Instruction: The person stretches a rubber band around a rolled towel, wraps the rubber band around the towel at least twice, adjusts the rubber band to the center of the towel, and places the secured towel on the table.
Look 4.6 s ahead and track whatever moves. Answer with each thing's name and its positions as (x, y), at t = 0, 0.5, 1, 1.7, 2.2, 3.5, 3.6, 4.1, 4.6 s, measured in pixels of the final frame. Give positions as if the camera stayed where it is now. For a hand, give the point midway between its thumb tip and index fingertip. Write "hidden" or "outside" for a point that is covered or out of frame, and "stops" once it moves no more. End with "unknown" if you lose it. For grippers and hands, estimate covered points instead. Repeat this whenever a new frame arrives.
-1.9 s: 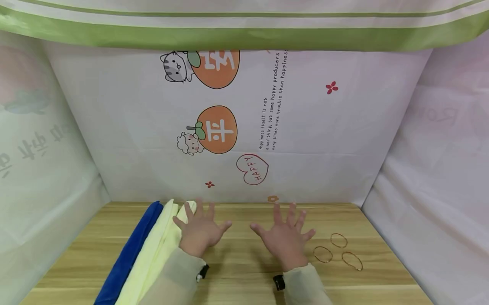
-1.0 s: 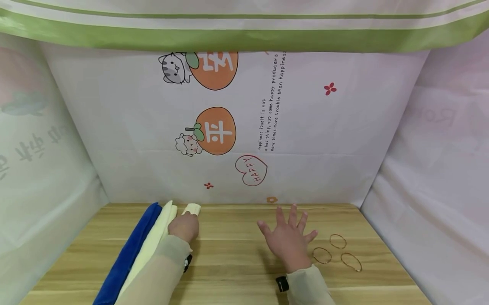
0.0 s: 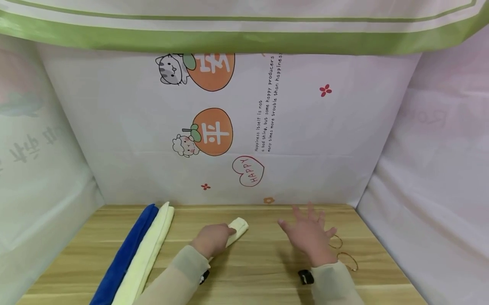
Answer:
cream rolled towel: (200, 254) (206, 261) (209, 262) (215, 261) (212, 261) (214, 259) (213, 258) (209, 257) (208, 257)
brown rubber band: (318, 255) (318, 255) (318, 255) (314, 253) (312, 252) (307, 219) (306, 217) (302, 219) (294, 225)
left hand: (234, 237) (249, 244) (263, 249) (270, 250) (267, 246) (266, 243) (266, 242) (260, 234) (258, 235)
right hand: (291, 211) (316, 219) (321, 239) (321, 258) (321, 256) (315, 217) (311, 215) (303, 207) (288, 217)

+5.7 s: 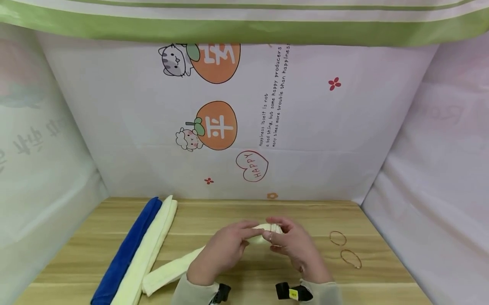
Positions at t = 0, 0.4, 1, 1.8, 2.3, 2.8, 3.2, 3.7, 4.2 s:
cream rolled towel: (210, 254) (212, 254) (213, 254) (211, 254) (207, 252) (209, 255) (211, 255) (221, 253) (224, 256)
brown rubber band: (272, 234) (274, 232) (266, 236) (257, 229) (248, 221) (248, 220) (248, 220) (247, 222) (245, 229)
left hand: (260, 237) (261, 237) (266, 234) (263, 225) (247, 211) (245, 207) (246, 207) (241, 204) (244, 207)
right hand: (268, 226) (270, 231) (264, 233) (266, 230) (265, 243) (265, 238) (260, 239) (259, 239) (237, 235)

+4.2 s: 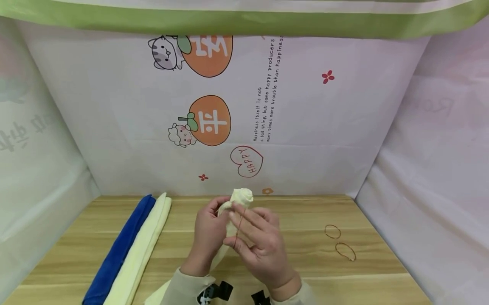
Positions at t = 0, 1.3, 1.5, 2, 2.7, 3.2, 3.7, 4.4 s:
cream rolled towel: (219, 252) (207, 233) (206, 232) (207, 233) (208, 239) (209, 243) (213, 247) (213, 245)
brown rubber band: (239, 224) (260, 219) (254, 222) (251, 231) (248, 222) (253, 224) (255, 226) (250, 227)
left hand: (239, 203) (252, 218) (251, 222) (254, 226) (252, 216) (259, 224) (261, 228) (255, 234)
right hand: (231, 230) (256, 213) (253, 220) (251, 229) (259, 217) (261, 219) (264, 221) (264, 223)

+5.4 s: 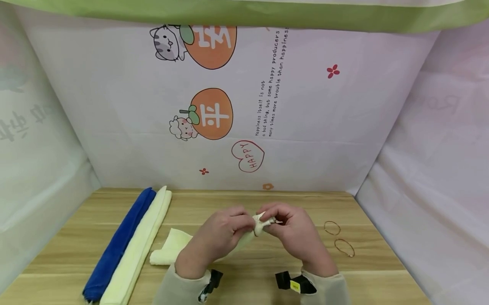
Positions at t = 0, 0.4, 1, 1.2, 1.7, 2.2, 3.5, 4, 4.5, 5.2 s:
cream rolled towel: (216, 243) (225, 251) (218, 243) (220, 242) (218, 243) (224, 238) (224, 240) (233, 232) (226, 230) (230, 237)
brown rubber band: (255, 230) (248, 227) (249, 221) (254, 220) (255, 225) (255, 218) (259, 227) (254, 224) (247, 221) (260, 227)
left hand: (258, 230) (247, 225) (255, 223) (256, 224) (259, 226) (261, 224) (262, 226) (259, 230) (256, 222) (263, 228)
right hand: (266, 224) (271, 215) (262, 214) (266, 214) (265, 213) (275, 205) (268, 215) (280, 205) (269, 212) (275, 210)

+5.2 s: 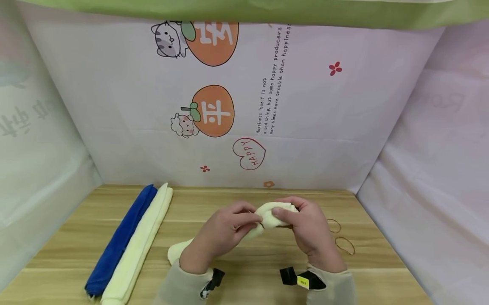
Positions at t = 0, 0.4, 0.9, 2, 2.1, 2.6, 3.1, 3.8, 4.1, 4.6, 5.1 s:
cream rolled towel: (231, 235) (238, 235) (233, 227) (235, 232) (237, 231) (241, 224) (242, 228) (246, 234) (243, 221) (239, 218) (245, 226)
brown rubber band: (261, 225) (259, 232) (248, 221) (257, 227) (254, 232) (250, 221) (251, 224) (250, 235) (247, 221) (238, 218) (253, 224)
left hand: (264, 225) (261, 237) (260, 221) (262, 231) (259, 234) (260, 222) (256, 226) (254, 238) (255, 227) (249, 217) (260, 227)
right hand: (276, 208) (281, 203) (281, 200) (280, 204) (283, 202) (288, 197) (285, 202) (289, 197) (291, 194) (282, 204) (290, 198)

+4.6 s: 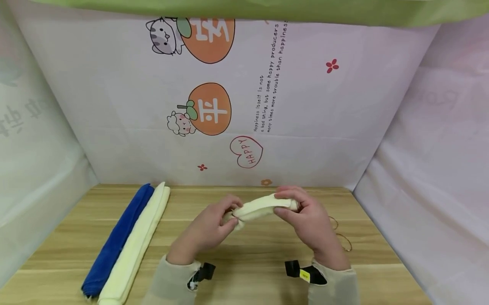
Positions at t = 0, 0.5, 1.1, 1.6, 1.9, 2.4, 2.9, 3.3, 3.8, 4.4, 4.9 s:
cream rolled towel: (237, 217) (243, 224) (247, 232) (242, 222) (244, 228) (250, 226) (248, 231) (242, 221) (243, 223) (250, 224) (249, 223)
brown rubber band: (236, 216) (251, 223) (249, 235) (240, 223) (245, 228) (257, 226) (248, 237) (238, 223) (242, 225) (253, 227) (249, 231)
left hand: (247, 215) (258, 225) (251, 239) (254, 220) (253, 223) (262, 228) (251, 241) (251, 222) (252, 221) (257, 230) (250, 234)
right hand: (279, 202) (288, 196) (289, 194) (287, 193) (289, 199) (294, 197) (293, 195) (290, 193) (289, 198) (296, 196) (302, 194)

